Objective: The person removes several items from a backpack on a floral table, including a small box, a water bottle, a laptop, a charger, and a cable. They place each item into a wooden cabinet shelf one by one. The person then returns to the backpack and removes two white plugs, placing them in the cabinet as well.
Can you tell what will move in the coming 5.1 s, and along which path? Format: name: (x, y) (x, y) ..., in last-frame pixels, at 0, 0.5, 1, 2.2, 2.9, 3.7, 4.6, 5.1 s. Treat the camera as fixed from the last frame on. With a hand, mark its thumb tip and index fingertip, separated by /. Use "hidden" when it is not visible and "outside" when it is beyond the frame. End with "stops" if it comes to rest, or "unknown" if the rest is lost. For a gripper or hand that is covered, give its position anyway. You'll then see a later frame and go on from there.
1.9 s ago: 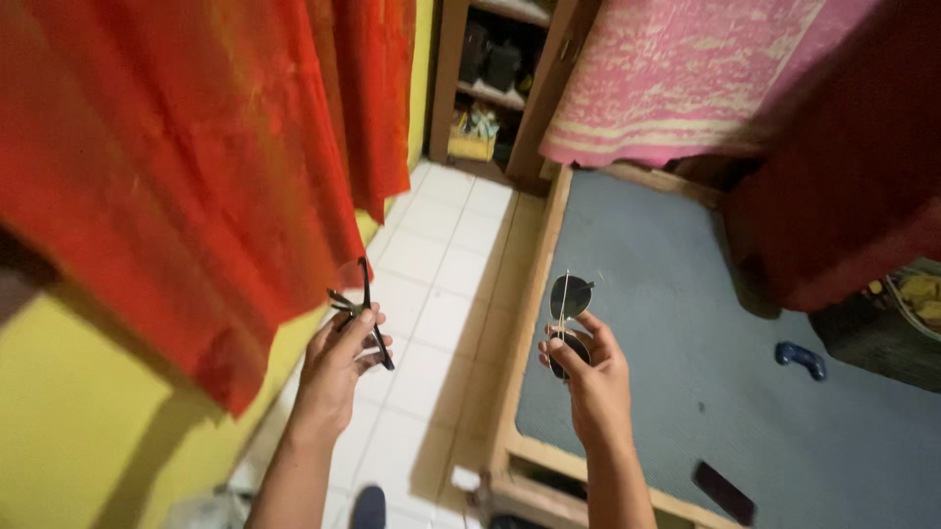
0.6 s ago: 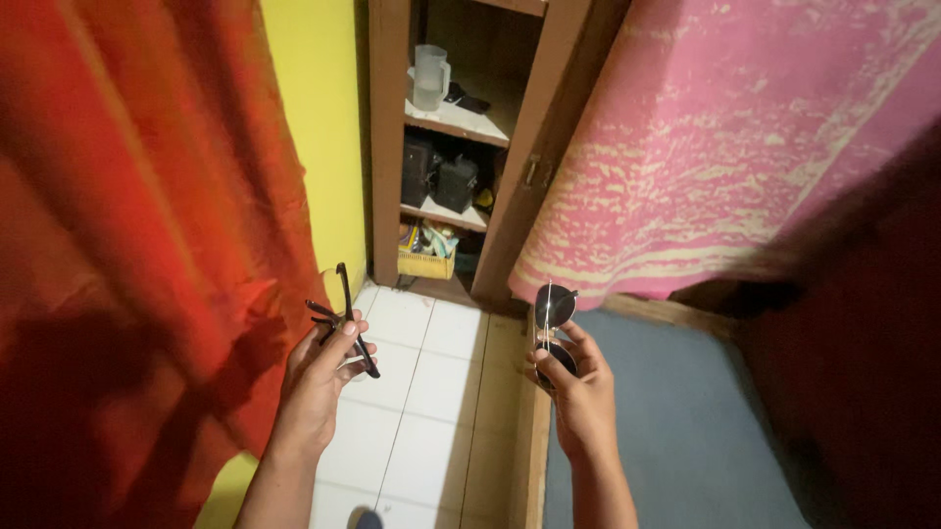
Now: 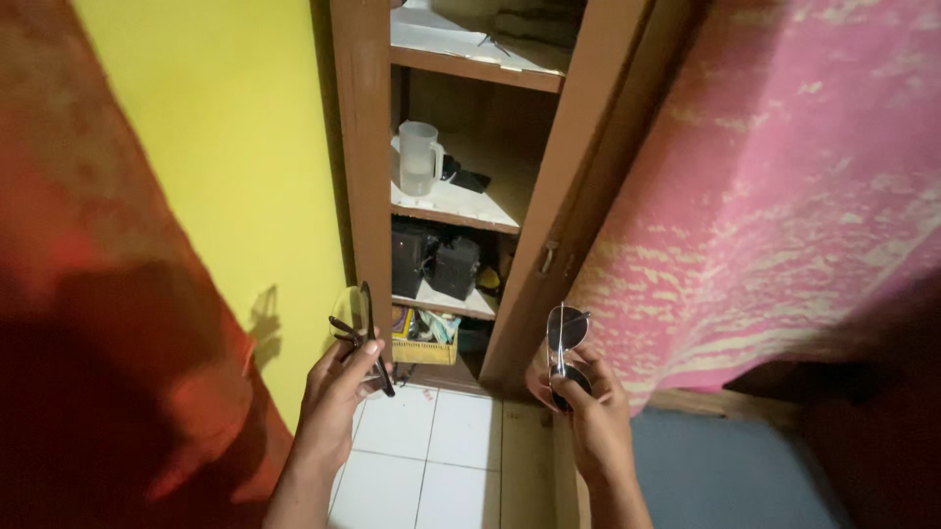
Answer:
black-framed eyeglasses: (368, 336) (422, 219) (469, 189) (493, 165) (496, 154) (519, 179) (519, 182) (508, 153)
round metal-framed sunglasses: (566, 356) (529, 248) (521, 214) (518, 197) (513, 183) (510, 191) (511, 187) (497, 157)
left hand: (373, 344)/(380, 338) (424, 234)/(428, 240) (471, 206)/(467, 216) (497, 190)/(495, 200) (498, 182)/(498, 183) (499, 202)/(501, 188) (498, 210)/(498, 195) (498, 194)/(491, 184)
right hand: (558, 378)/(567, 344) (522, 260)/(527, 250) (517, 230)/(524, 223) (518, 212)/(527, 199) (497, 189)/(499, 188) (529, 206)/(529, 205) (529, 213)/(533, 211) (515, 207)/(524, 192)

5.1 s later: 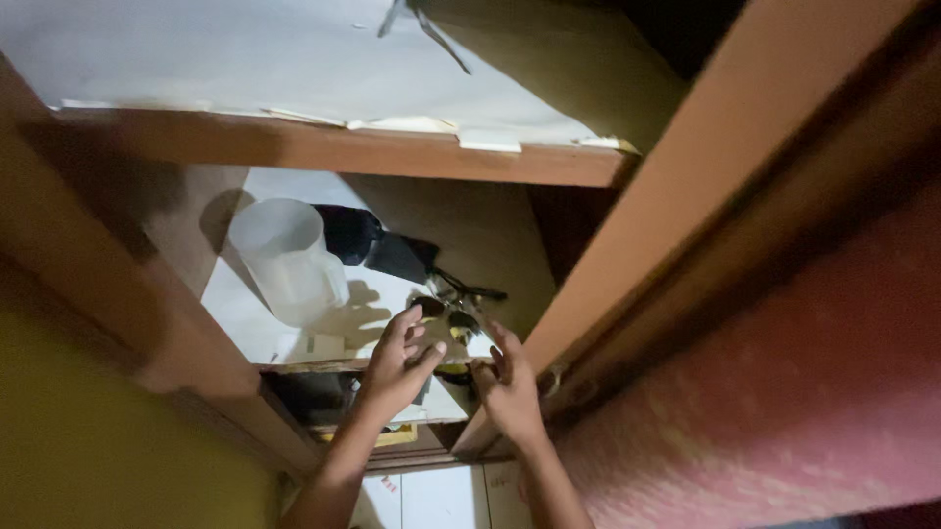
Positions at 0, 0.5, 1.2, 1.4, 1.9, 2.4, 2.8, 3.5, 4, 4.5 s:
left hand: (441, 344)/(418, 307) (470, 377)/(470, 327) outside outside unknown
right hand: (481, 368)/(490, 321) (569, 436)/(595, 397) outside unknown

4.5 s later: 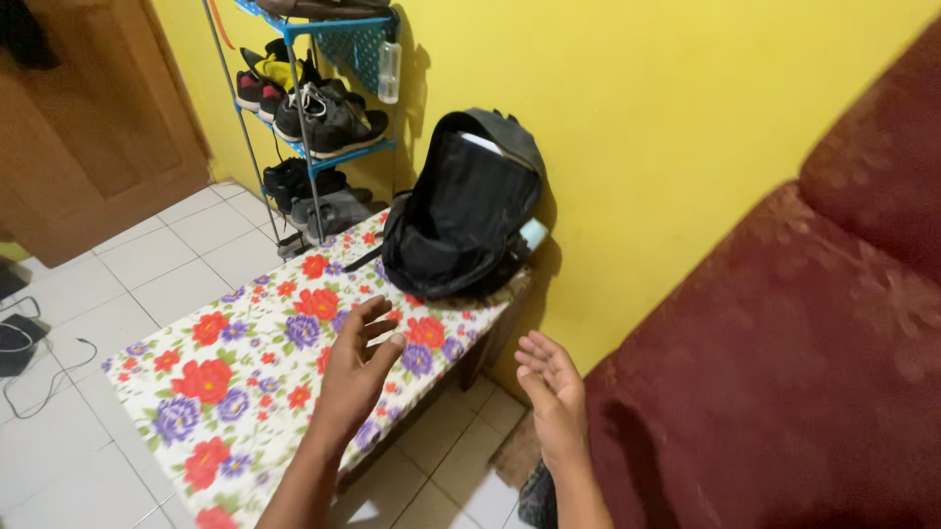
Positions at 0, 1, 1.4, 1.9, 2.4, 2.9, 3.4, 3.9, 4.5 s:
dark eyeglasses with blue-gray arms: hidden hidden hidden hidden (428, 208) (377, 189) (361, 205) (359, 205) (336, 238)
small square perfume bottle with black cap: hidden hidden hidden hidden hidden hidden hidden (420, 219) (403, 189)
left hand: (400, 336)/(385, 299) (419, 215)/(413, 217) (422, 221)/(418, 229) (420, 222)/(412, 232) (427, 202)/(422, 214) (388, 190)/(382, 197) (367, 199)/(361, 209) (363, 197)/(356, 207) (341, 230)/(330, 239)
right hand: (522, 368)/(532, 333) (456, 229)/(449, 226) (453, 255)/(451, 256) (451, 255)/(450, 261) (434, 216)/(428, 216) (423, 217)/(421, 220) (420, 240)/(413, 232) (421, 217)/(425, 213) (409, 183)/(399, 177)

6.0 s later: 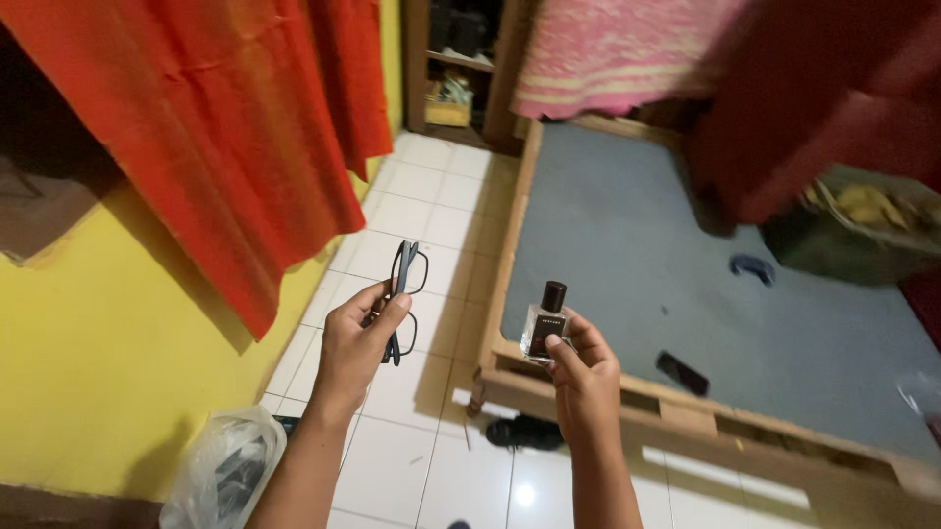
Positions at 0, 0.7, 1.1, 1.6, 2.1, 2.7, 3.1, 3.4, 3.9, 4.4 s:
dark eyeglasses with blue-gray arms: (403, 301) (308, 90) (314, 29) outside outside outside outside outside outside outside
small square perfume bottle with black cap: (545, 328) (417, 104) (416, 57) outside outside outside outside outside outside outside
left hand: (407, 298)/(409, 291) (310, 92)/(312, 94) (316, 32)/(320, 36) outside outside outside outside outside outside outside
right hand: (554, 337)/(558, 310) (424, 109)/(428, 98) (421, 65)/(426, 57) (458, 4)/outside outside outside outside outside outside outside

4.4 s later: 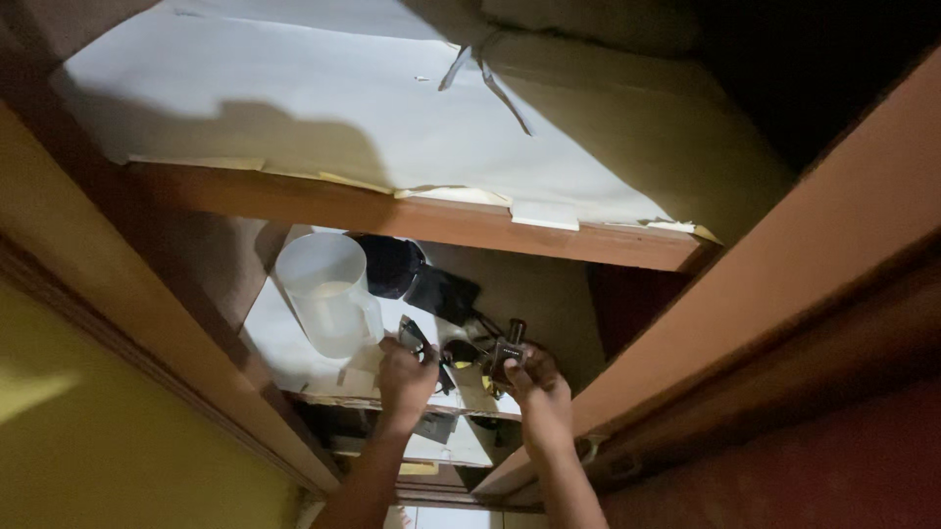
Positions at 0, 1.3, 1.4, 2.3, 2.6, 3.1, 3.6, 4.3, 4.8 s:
dark eyeglasses with blue-gray arms: (426, 353) (438, 365) (440, 366) (446, 354) (430, 357) (430, 357) (430, 357) hidden hidden
small square perfume bottle with black cap: (509, 357) (453, 337) (457, 338) (442, 328) (442, 328) (442, 328) (442, 328) hidden hidden
left hand: (432, 348)/(402, 348) (436, 380)/(424, 373) (440, 380)/(426, 371) (456, 384)/(448, 345) (447, 382)/(433, 342) (448, 402)/(445, 372) (458, 422)/(476, 389) outside unknown
right hand: (512, 362)/(513, 352) (457, 346)/(466, 327) (461, 350)/(470, 322) (509, 369)/(512, 348) (516, 384)/(513, 370) (536, 458)/(536, 428) outside/(632, 528) unknown

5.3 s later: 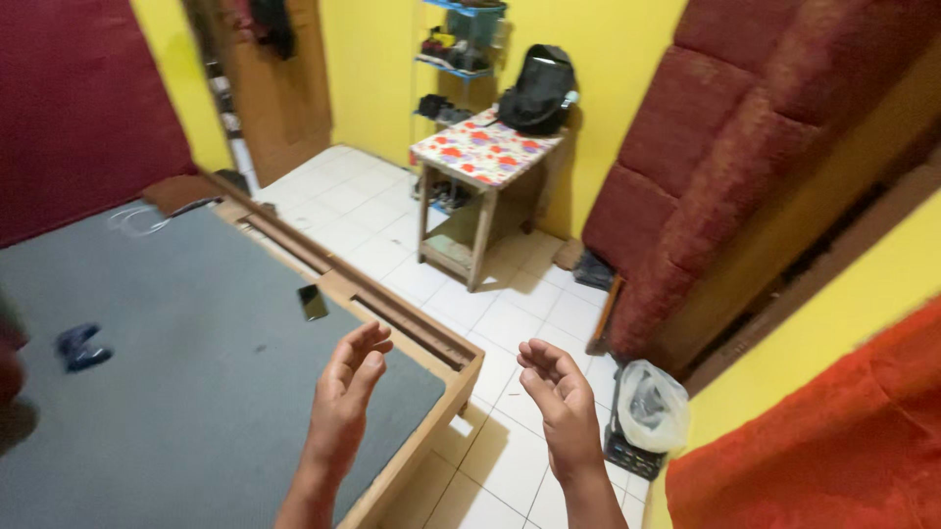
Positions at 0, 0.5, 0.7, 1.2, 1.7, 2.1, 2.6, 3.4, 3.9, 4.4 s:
left hand: (377, 354)/(380, 323) (465, 261)/(466, 246) (508, 233)/(503, 224) (550, 178)/(540, 174) (539, 117)/(533, 115) (540, 96)/(535, 95) (551, 76)/(545, 76) (528, 54)/(521, 54) (518, 75)/(505, 72) (513, 90)/(497, 79)
right hand: (528, 372)/(528, 344) (577, 302)/(581, 285) (607, 269)/(610, 255) (639, 204)/(637, 195) (615, 139)/(614, 136) (604, 117)/(604, 114) (603, 91)/(600, 89) (566, 73)/(562, 72) (536, 84)/(532, 86) (511, 110)/(506, 109)

